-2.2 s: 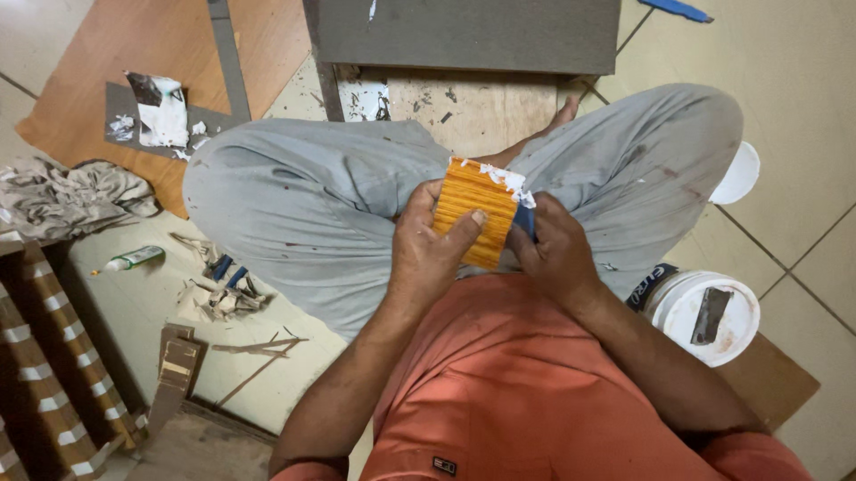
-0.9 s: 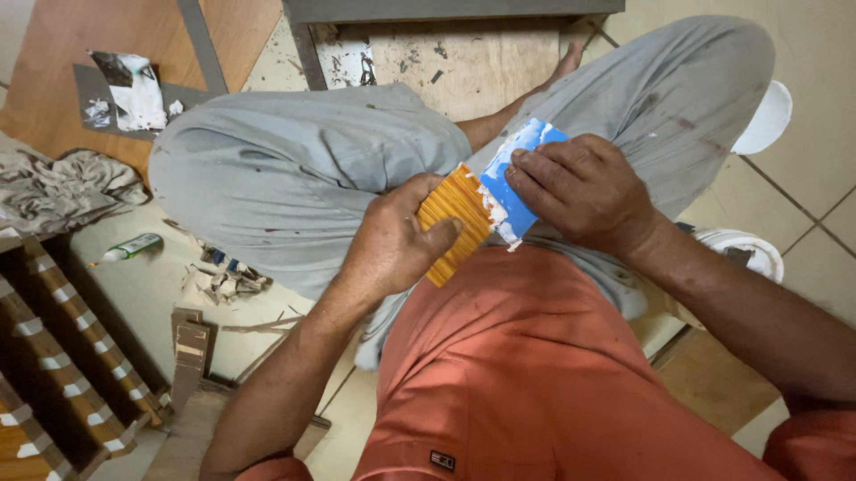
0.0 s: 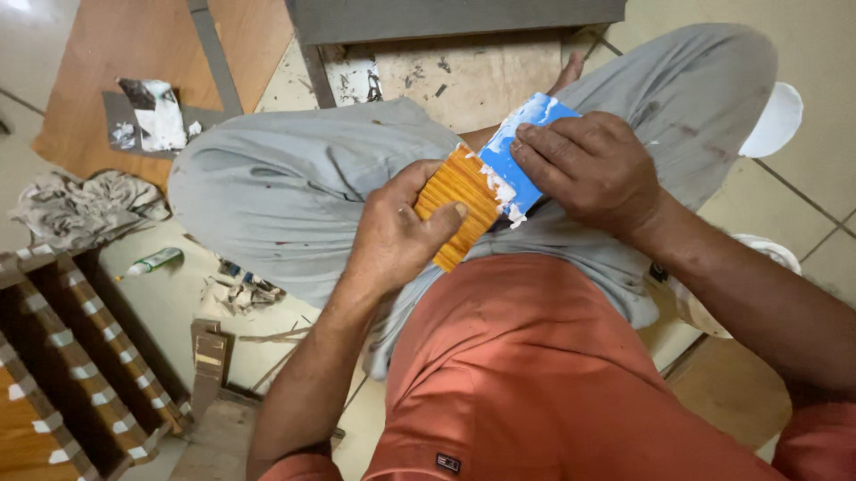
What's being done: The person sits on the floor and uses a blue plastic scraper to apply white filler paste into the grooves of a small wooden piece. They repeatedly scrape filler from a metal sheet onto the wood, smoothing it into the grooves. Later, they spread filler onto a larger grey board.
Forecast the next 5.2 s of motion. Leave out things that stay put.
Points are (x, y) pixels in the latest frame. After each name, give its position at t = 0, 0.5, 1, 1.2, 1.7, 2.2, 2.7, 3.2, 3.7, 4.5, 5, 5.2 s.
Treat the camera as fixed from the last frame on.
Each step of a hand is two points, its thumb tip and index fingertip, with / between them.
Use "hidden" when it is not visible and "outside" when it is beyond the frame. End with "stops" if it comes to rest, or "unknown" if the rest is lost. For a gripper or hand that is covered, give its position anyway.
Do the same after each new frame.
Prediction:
small orange wood-grain piece: (457, 207) (432, 209) (448, 129) (468, 138) (463, 175) (437, 147) (438, 143) (460, 143) (459, 168) (277, 134) (120, 162) (114, 142)
blue plastic scraper: (527, 156) (519, 142) (498, 157) (498, 162) (493, 182) (479, 205) (478, 190) (480, 193) (476, 193) (512, 178) (528, 121) (527, 112)
left hand: (458, 208)/(457, 174) (426, 213)/(413, 161) (481, 187)/(458, 147) (484, 175)/(475, 162) (469, 197)/(466, 186) (442, 180)/(437, 160) (473, 190)/(453, 152) (462, 171)/(460, 160) (461, 194)/(458, 184) (321, 178)/(293, 144) (150, 163)/(142, 162) (156, 143)/(147, 157)
right hand: (536, 164)/(517, 145) (544, 148)/(528, 126) (527, 172)/(519, 157) (527, 169)/(525, 158) (506, 196)/(518, 193) (482, 213)/(494, 214) (480, 207)/(491, 205) (481, 204)/(492, 202) (474, 202)/(481, 198) (512, 175)/(520, 176) (522, 120)/(531, 124) (520, 109)/(531, 118)

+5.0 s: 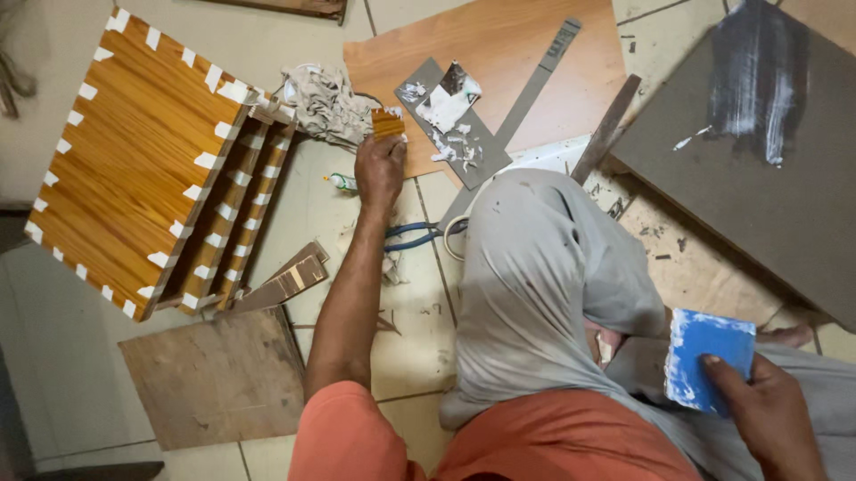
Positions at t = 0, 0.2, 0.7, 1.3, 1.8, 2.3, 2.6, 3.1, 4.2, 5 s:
small orange wood-grain piece: (388, 124) (391, 106) (407, 78) (384, 58) (590, 261) (636, 393) (639, 437) (667, 442) outside outside
blue plastic scraper: (710, 362) (715, 356) (700, 347) (684, 347) (716, 382) (754, 426) (784, 448) (791, 462) outside outside
left hand: (404, 141)/(399, 136) (415, 129)/(400, 132) (420, 103)/(412, 101) (395, 79)/(392, 59) (578, 281)/(585, 231) (629, 407)/(637, 377) (637, 447)/(644, 427) (665, 454)/(668, 439) outside/(790, 480) outside
right hand: (709, 360)/(707, 365) (714, 351)/(711, 360) (701, 344)/(695, 349) (694, 352)/(684, 354) (726, 390)/(705, 374) (765, 430)/(750, 401) (797, 453)/(791, 404) (814, 472)/(787, 432) outside outside

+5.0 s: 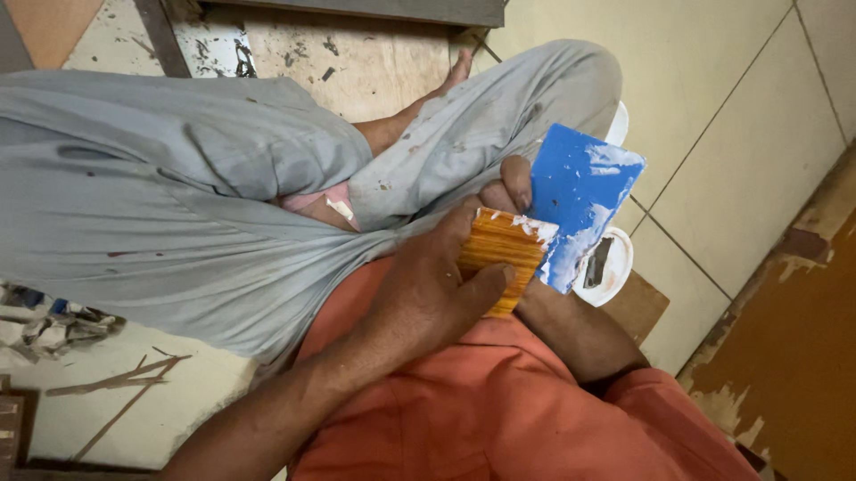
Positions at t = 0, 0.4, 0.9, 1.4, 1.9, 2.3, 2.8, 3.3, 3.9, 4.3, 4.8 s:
small orange wood-grain piece: (503, 262) (510, 265) (506, 269) (519, 284) (512, 291) (507, 289) (506, 285) (509, 290) (516, 291) (517, 292) (548, 350)
blue plastic scraper: (580, 204) (585, 211) (582, 220) (593, 237) (579, 239) (569, 239) (559, 233) (559, 238) (558, 231) (556, 230) (537, 224)
left hand: (510, 273)/(489, 224) (516, 269)/(496, 231) (516, 279)/(500, 241) (529, 295)/(501, 266) (520, 299)/(495, 264) (518, 293)/(496, 259) (520, 286)/(494, 255) (518, 294)/(495, 265) (527, 301)/(521, 267) (526, 307)/(511, 272) (542, 360)/(550, 339)
right hand: (556, 181)/(524, 190) (547, 185)/(526, 198) (563, 195)/(533, 214) (568, 208)/(545, 231) (562, 217)/(530, 227) (554, 224)/(522, 231) (545, 209)/(518, 224) (545, 220)/(516, 228) (531, 210)/(515, 222) (528, 210)/(516, 226) (515, 199)/(505, 216)

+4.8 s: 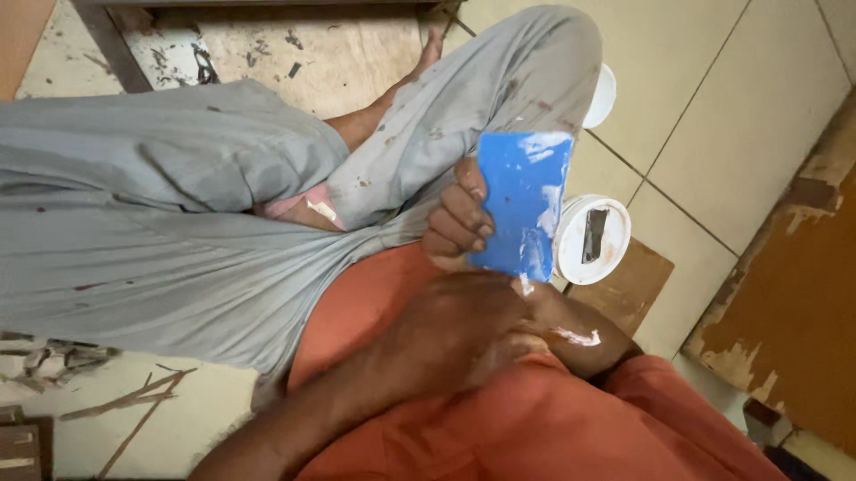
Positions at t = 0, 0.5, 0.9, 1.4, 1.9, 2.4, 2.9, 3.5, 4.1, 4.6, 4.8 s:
small orange wood-grain piece: (542, 337) (495, 253) (500, 264) (497, 273) (451, 297) (494, 238) (499, 255) (467, 233) (481, 224) (492, 230) (493, 227)
blue plastic scraper: (522, 204) (546, 210) (549, 225) (539, 232) (529, 201) (530, 218) (525, 231) (519, 221) (524, 231) (524, 243) (521, 243)
left hand: (537, 348)/(543, 325) (505, 250)/(490, 221) (511, 265)/(490, 230) (508, 277)/(477, 228) (470, 309)/(472, 285) (504, 235)/(489, 205) (513, 263)/(479, 211) (482, 226)/(467, 204) (491, 212)/(474, 195) (503, 228)/(480, 200) (504, 223)/(487, 196)
right hand: (496, 180)/(487, 199) (512, 199)/(499, 202) (513, 206)/(500, 213) (508, 206)/(494, 214) (499, 180)/(489, 194) (490, 198)/(482, 204) (496, 218)/(476, 220) (482, 193)/(448, 190) (497, 197)/(468, 189) (508, 198)/(477, 189) (508, 200)/(482, 183)

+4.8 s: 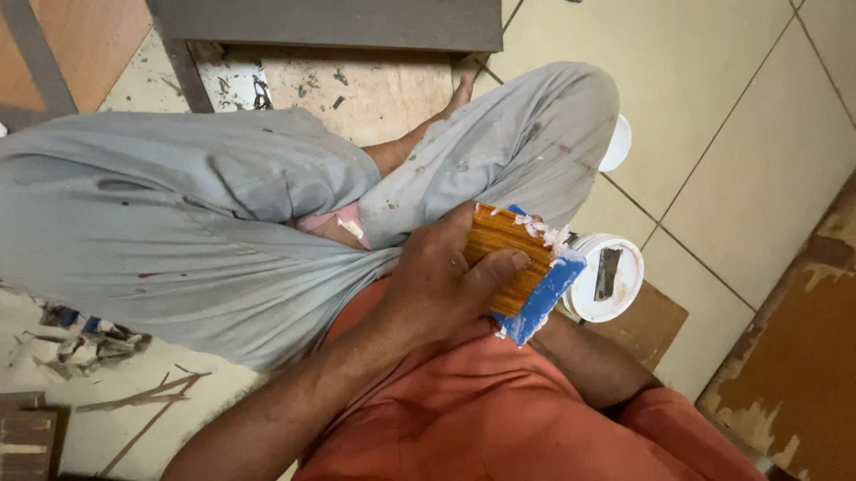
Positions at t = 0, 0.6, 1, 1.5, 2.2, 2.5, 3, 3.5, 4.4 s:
small orange wood-grain piece: (508, 259) (506, 269) (473, 249) (422, 253) (372, 213) (371, 221) (360, 216) (350, 200) (359, 212)
blue plastic scraper: (534, 278) (528, 259) (511, 240) (463, 245) (438, 241) stops
left hand: (519, 256)/(505, 231) (513, 276)/(505, 250) (484, 250)/(471, 218) (438, 250)/(425, 226) (385, 210)/(364, 188) (389, 214)/(369, 195) (382, 218)/(368, 194) (367, 188)/(349, 167) (375, 204)/(359, 188)
right hand: (523, 235)/(499, 218) (514, 232)/(493, 217) (490, 207)/(456, 205) (480, 206)/(458, 205) (455, 213)/(438, 214) (453, 212)/(436, 217) (446, 211)/(432, 218) (449, 210)/(433, 217) (453, 212)/(435, 218)

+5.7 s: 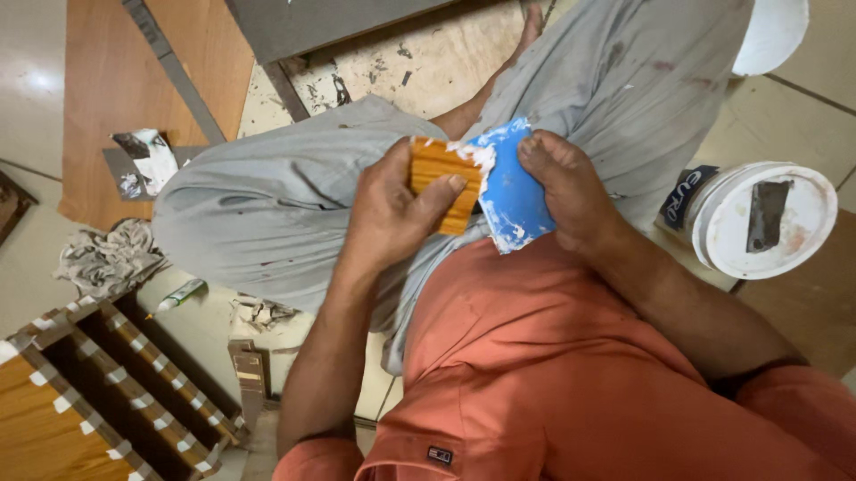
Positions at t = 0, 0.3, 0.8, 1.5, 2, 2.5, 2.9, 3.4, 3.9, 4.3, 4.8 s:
small orange wood-grain piece: (445, 184) (455, 195) (479, 243) (430, 185) (469, 173) (480, 194) (441, 186) (444, 142) (433, 150) (431, 162) (500, 149)
blue plastic scraper: (512, 184) (514, 182) (519, 161) (540, 125) (529, 135) (521, 146) (564, 88) (556, 93) (542, 92) (523, 113) (551, 94)
left hand: (456, 180)/(445, 164) (471, 190)/(456, 173) (490, 243)/(482, 219) (440, 178)/(431, 158) (477, 176)/(461, 157) (486, 196)/(464, 180) (449, 190)/(440, 177) (452, 147)/(427, 107) (451, 160)/(421, 136) (452, 170)/(423, 152) (515, 152)/(490, 113)
right hand: (526, 142)/(509, 157) (531, 138)/(512, 152) (545, 117)/(526, 131) (571, 85)/(547, 87) (555, 105)/(539, 101) (546, 114)/(532, 118) (602, 53)/(586, 44) (582, 83)/(574, 71) (570, 68)/(548, 39) (537, 93)/(511, 84) (566, 83)/(517, 102)

